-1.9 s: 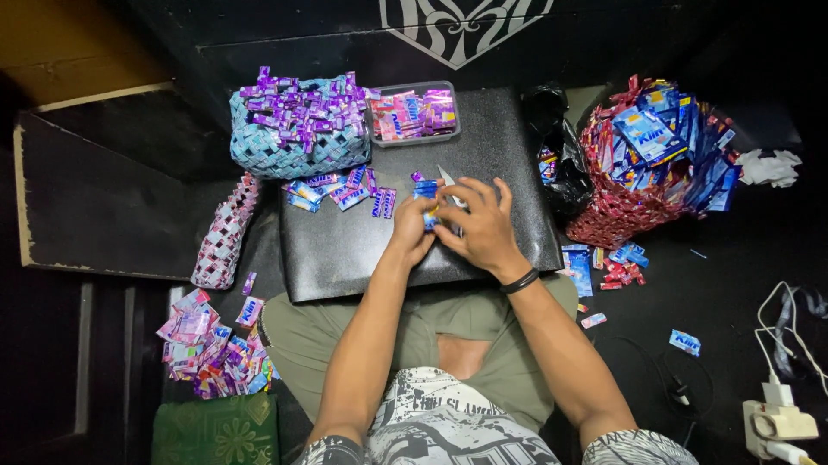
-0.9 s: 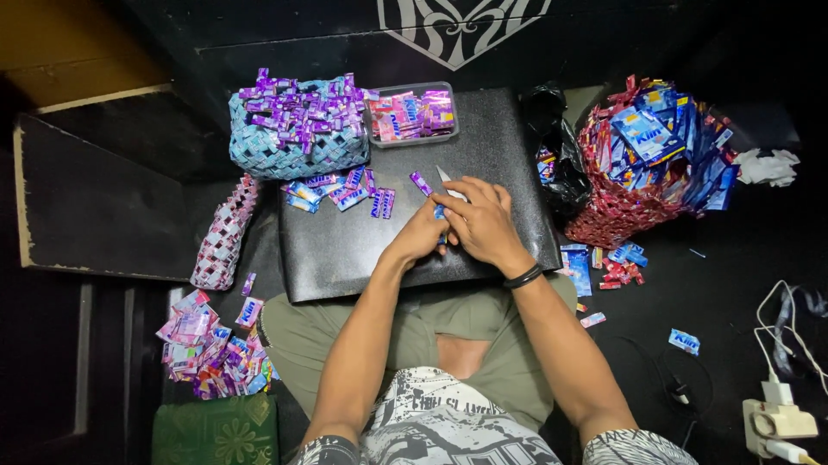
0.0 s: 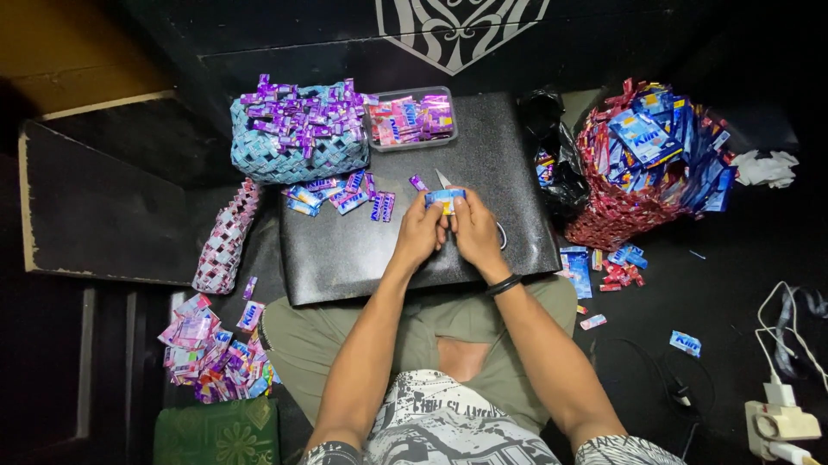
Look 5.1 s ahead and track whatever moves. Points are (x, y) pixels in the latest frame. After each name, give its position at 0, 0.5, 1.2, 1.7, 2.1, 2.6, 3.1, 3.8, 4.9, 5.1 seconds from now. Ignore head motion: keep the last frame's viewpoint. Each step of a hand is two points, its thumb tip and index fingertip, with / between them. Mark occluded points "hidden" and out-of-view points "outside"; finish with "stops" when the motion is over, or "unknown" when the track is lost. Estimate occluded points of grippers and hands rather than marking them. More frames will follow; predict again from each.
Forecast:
blue detergent sachet piece: (445, 200) (446, 209) (443, 202) (439, 187) (480, 142) (468, 126) stops
scissors with black and white handles: (461, 211) (461, 211) (461, 211) (461, 211) (461, 211) (461, 211) (461, 211) (462, 214) (483, 197) (483, 197)
folded purple wrapper strip: (387, 207) (387, 207) (387, 207) (387, 207) (390, 199) (395, 189) (391, 198) (400, 210) stops
left hand: (441, 200)/(447, 216) (436, 212)/(436, 208) (438, 205)/(435, 201) (435, 195)/(432, 192) (410, 203)/(409, 196) (405, 201)/(407, 197) (392, 203)/(387, 193) (381, 210)/(376, 201) (393, 214)/(384, 203) (395, 214)/(389, 205)
right hand: (459, 200)/(448, 190) (462, 203)/(459, 200) (456, 195)/(457, 182) (453, 200)/(449, 201) (490, 153)/(487, 154) (481, 134)/(479, 137) (491, 158)/(487, 153) (459, 195)/(467, 175) (431, 201)/(429, 191) (417, 206)/(421, 196)

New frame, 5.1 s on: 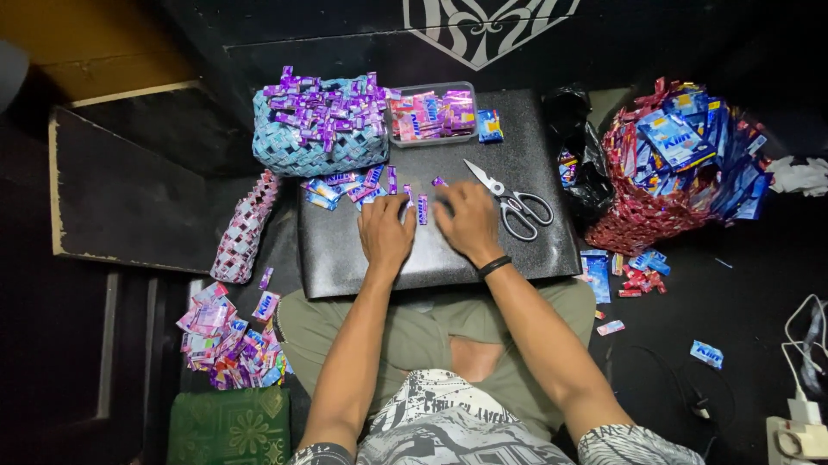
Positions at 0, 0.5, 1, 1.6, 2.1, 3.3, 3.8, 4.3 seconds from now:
purple woven wrapper mat: (325, 106) (325, 106) (325, 106) (325, 106) (325, 106) (333, 82) (402, 242) (411, 235)
folded purple wrapper strip: (422, 209) (427, 202) (437, 201) (427, 204) (425, 211) (444, 196) (464, 178) (458, 184)
folded purple wrapper strip: (408, 195) (411, 200) (409, 204) (407, 206) (411, 216) (440, 200) stops
left hand: (413, 210)/(407, 200) (408, 211)/(407, 203) (410, 213)/(412, 197) (410, 208)/(410, 201) (420, 214)/(424, 206) (301, 98)/(287, 72) (387, 214)/(389, 195) (408, 209)/(410, 196)
right hand: (436, 203)/(439, 193) (437, 210)/(433, 201) (439, 210)/(433, 197) (434, 212)/(433, 205) (432, 213)/(430, 207) (446, 199)/(447, 195) (479, 187)/(478, 176) (462, 192)/(470, 180)

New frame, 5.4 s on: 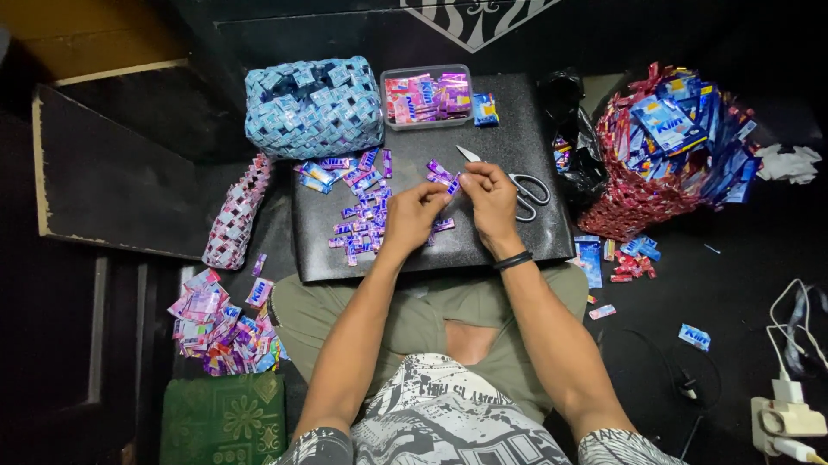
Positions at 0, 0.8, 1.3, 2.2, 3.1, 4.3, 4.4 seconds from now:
folded purple wrapper strip: (450, 183) (457, 197) (450, 212) (449, 200) (447, 202) (439, 205) (439, 205)
left hand: (449, 199)/(448, 189) (437, 230)/(428, 214) (439, 233)/(420, 206) (420, 192)/(422, 188) (414, 204)/(415, 195) stops
right hand: (465, 177)/(469, 165) (463, 196)/(454, 188) (445, 223)/(443, 208) (442, 208)/(433, 199) (438, 210)/(441, 197) (452, 181)/(456, 187) (454, 190)/(457, 187)

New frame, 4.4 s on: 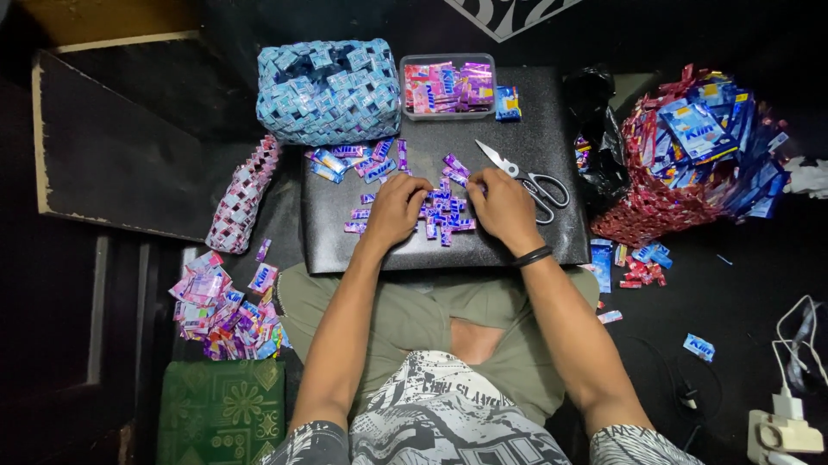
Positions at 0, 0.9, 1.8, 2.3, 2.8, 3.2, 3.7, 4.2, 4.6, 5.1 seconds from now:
left hand: (426, 193)/(430, 189) (426, 194)/(432, 191) (429, 195)/(434, 192) (430, 196)/(435, 192) (437, 200)/(438, 199) stops
right hand: (471, 187)/(474, 184) (456, 198)/(446, 197) (450, 181)/(448, 185) (447, 178)/(444, 181) (453, 185)/(453, 184) stops

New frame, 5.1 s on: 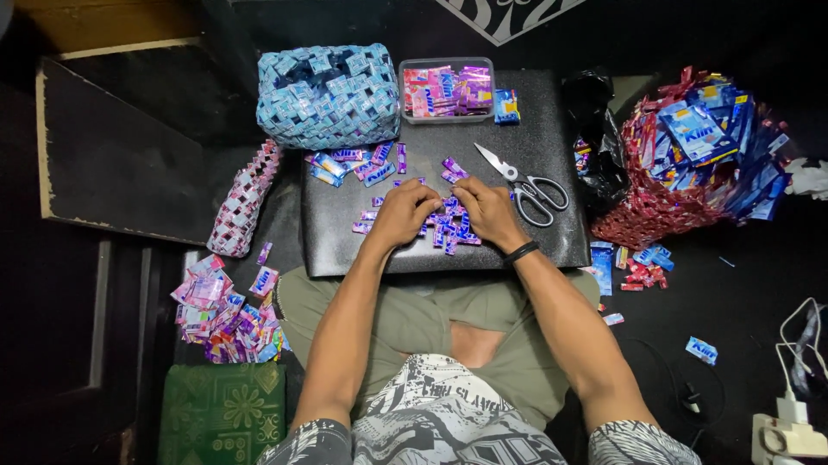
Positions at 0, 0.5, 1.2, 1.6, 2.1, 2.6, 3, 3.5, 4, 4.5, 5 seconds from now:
folded purple wrapper strip: (450, 201) (444, 201) hidden hidden hidden hidden hidden hidden hidden (503, 195) (503, 195)
left hand: (440, 202)/(440, 202) (456, 209)/(448, 200) (457, 205)/(444, 208) (455, 203)/(444, 206) (450, 198)/(439, 203) (446, 194)/(433, 200) (443, 193)/(431, 198) (443, 194)/(431, 198) (449, 198)/(433, 200) (463, 217)/(446, 204) (456, 213)/(445, 210)
right hand: (456, 188)/(451, 190) (453, 188)/(445, 185) (472, 209)/(467, 203) (462, 216)/(460, 201) (463, 216)/(463, 196) (466, 201)/(462, 203) (465, 202)/(462, 203) (466, 203)/(462, 204) (464, 204)/(463, 203) (461, 209)/(463, 199) (459, 203)/(458, 198)

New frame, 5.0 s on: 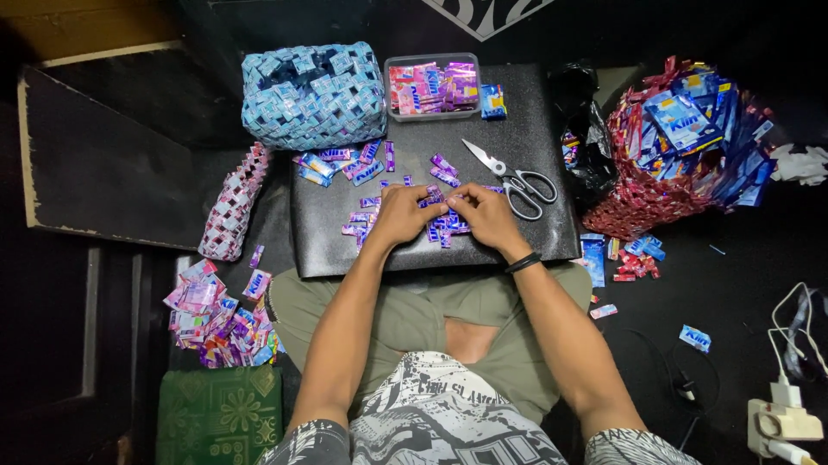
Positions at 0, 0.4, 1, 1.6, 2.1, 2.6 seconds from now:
folded purple wrapper strip: (445, 177) (445, 177) (444, 177) (422, 180) (412, 190) (445, 183)
left hand: (446, 210)/(435, 208) (439, 198)/(437, 195) (406, 190)/(409, 171) (410, 209)/(402, 194) (412, 213)/(397, 190) (432, 201)/(417, 186)
right hand: (449, 201)/(447, 195) (468, 183)/(466, 178) (453, 189)/(458, 180) (423, 193)/(428, 188) (418, 201)/(424, 196) (450, 188)/(453, 187)

